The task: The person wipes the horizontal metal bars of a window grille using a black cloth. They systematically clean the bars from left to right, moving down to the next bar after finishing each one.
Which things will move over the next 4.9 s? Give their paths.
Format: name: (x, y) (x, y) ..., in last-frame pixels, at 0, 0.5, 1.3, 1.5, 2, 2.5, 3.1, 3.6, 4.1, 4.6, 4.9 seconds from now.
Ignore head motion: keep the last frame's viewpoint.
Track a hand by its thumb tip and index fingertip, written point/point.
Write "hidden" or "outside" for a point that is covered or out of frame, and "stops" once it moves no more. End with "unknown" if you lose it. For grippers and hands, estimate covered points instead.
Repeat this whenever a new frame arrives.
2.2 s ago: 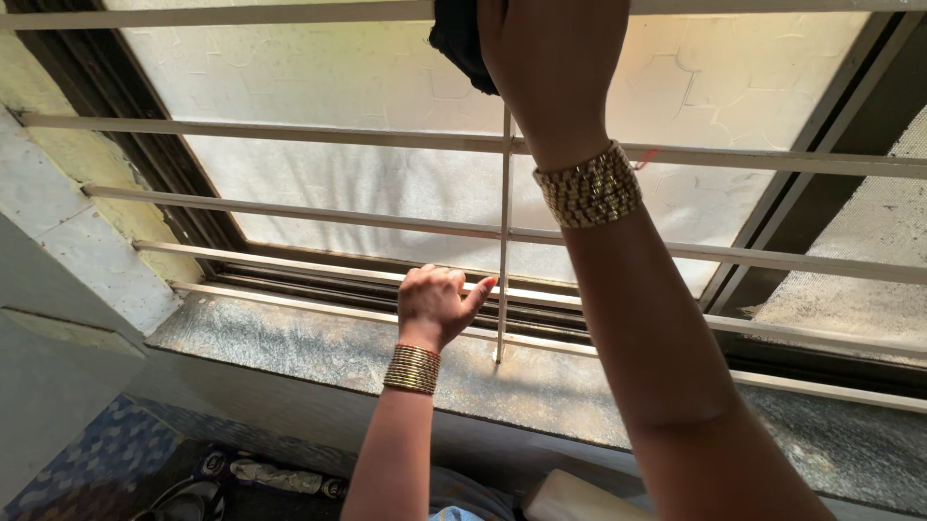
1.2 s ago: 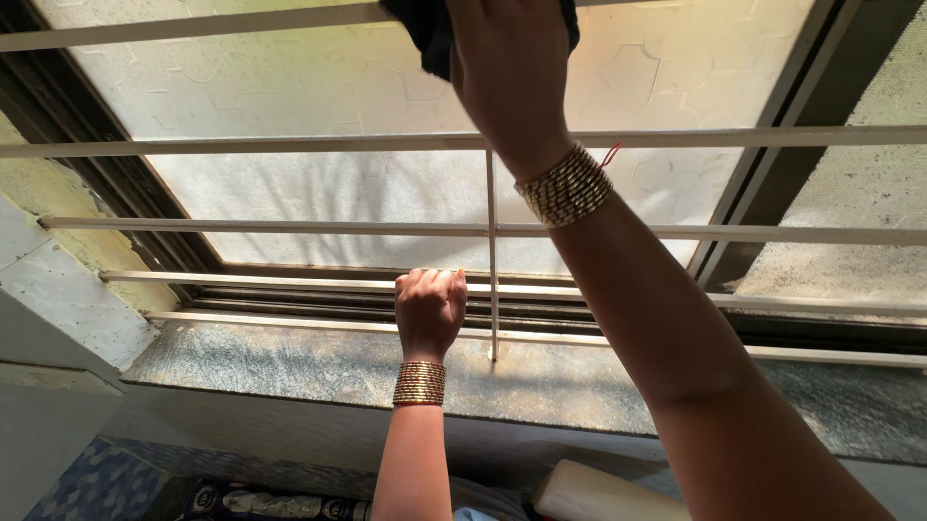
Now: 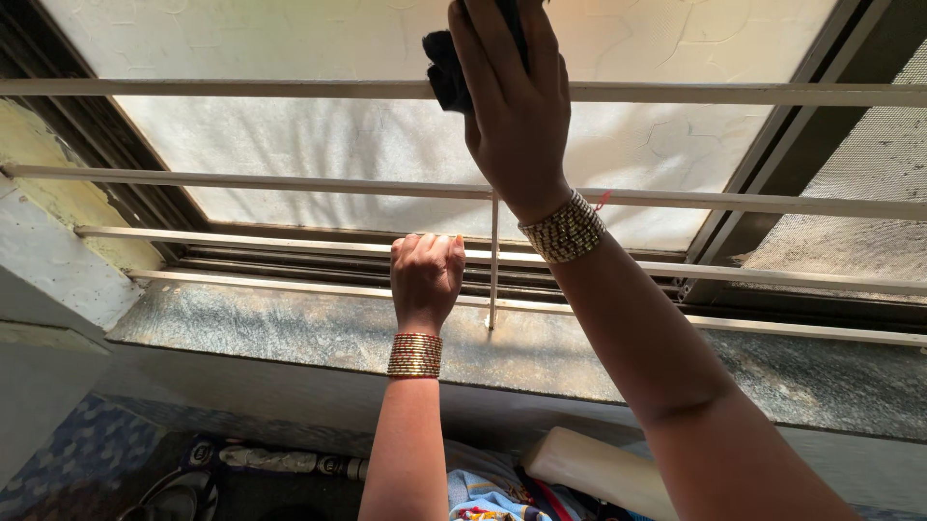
black cloth: (471, 55) (455, 31) (489, 166) (498, 128) (503, 176) (497, 240) (498, 230) (508, 257) (490, 225) (504, 264) (597, 267)
right hand: (477, 65)/(457, 11) (461, 29)/outside (470, 188)/(455, 169) (469, 152)/(452, 130) (466, 202)/(459, 192) (479, 266)/(470, 257) (472, 247)/(470, 239) (490, 280)/(491, 271) (478, 220)/(495, 207) (498, 272)/(513, 239) (573, 275)/(597, 252)

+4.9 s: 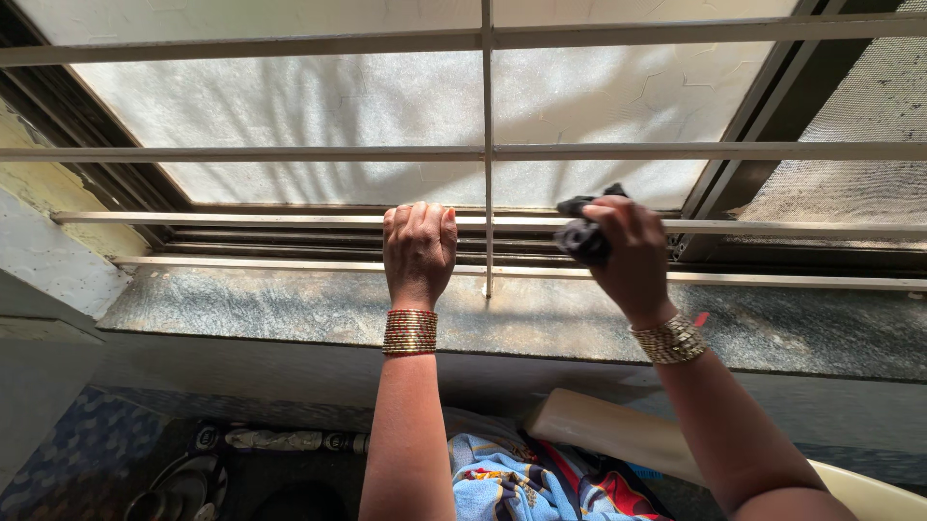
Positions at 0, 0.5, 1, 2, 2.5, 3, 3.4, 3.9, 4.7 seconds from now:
black cloth: (589, 227) (510, 226) (548, 231) (550, 227) (650, 226) (570, 229) (708, 221) (603, 226) (802, 209)
right hand: (566, 237)/(589, 211) (487, 248)/(506, 190) (528, 236)/(552, 207) (531, 226)/(536, 207) (602, 227)/(638, 208) (552, 231)/(564, 207) (663, 218)/(703, 199) (575, 223)/(600, 202) (759, 210)/(790, 189)

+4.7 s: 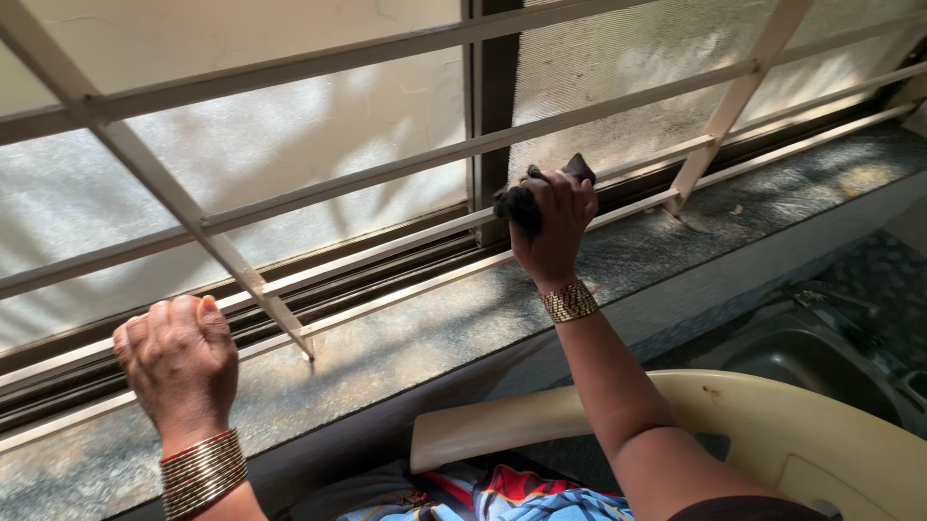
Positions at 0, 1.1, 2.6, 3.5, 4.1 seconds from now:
black cloth: (535, 197) (614, 167) (433, 245) (341, 329) (336, 335)
right hand: (505, 208)/(522, 183) (600, 169)/(616, 159) (414, 259)/(416, 230) (333, 368)/(313, 321) (354, 354)/(316, 320)

